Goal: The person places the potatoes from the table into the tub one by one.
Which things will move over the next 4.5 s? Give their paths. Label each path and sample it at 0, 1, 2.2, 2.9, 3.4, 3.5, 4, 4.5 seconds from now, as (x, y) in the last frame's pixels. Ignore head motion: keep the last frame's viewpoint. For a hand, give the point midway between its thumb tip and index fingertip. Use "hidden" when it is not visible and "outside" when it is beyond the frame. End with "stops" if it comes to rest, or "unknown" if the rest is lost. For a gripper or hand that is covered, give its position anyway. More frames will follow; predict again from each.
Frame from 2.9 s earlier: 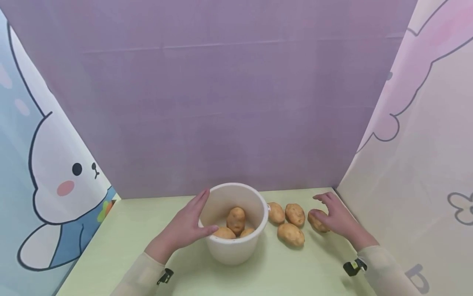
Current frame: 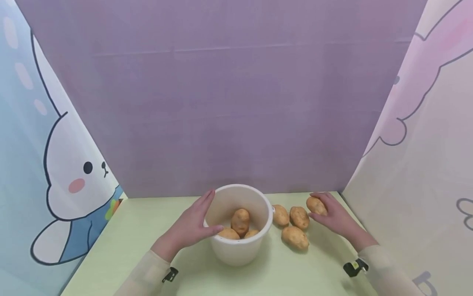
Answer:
yellow-brown potato: (316, 206) (276, 192) (246, 205) (236, 236) stops
right hand: (309, 205) (267, 192) (238, 207) (248, 207) (277, 207) (281, 209) (288, 226) (287, 233)

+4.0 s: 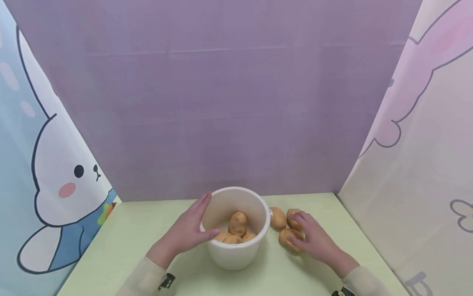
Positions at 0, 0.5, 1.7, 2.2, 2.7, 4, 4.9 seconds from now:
large yellow-brown potato: (291, 240) (290, 238) (289, 240) (291, 236) (292, 227) (291, 203) (277, 194)
right hand: (286, 228) (285, 235) (282, 238) (285, 234) (285, 227) (285, 204) (268, 195)

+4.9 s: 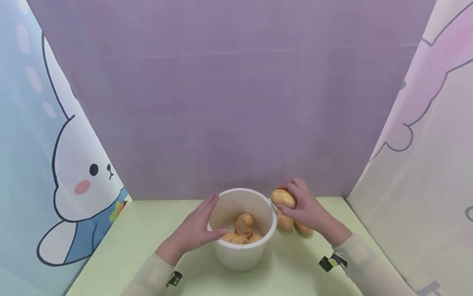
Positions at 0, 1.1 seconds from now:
large yellow-brown potato: (284, 199) (254, 203)
right hand: (275, 199) (245, 205)

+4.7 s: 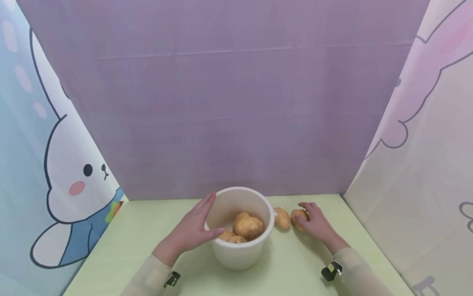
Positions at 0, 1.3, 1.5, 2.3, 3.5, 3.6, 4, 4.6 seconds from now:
yellow-brown potato: (299, 220) (298, 218) (298, 218) (300, 212) (291, 194) (289, 192) (281, 188) (260, 190)
right hand: (295, 211) (292, 217) (293, 217) (294, 210) (284, 193) (282, 192) (273, 188) (253, 190)

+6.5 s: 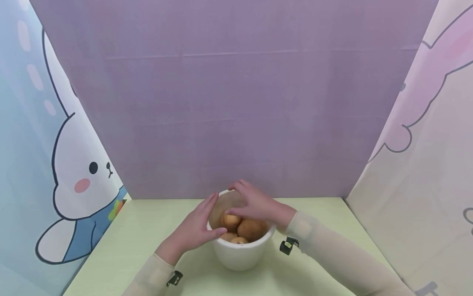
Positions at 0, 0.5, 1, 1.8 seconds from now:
right hand: (226, 201) (264, 186) (276, 199) (273, 212)

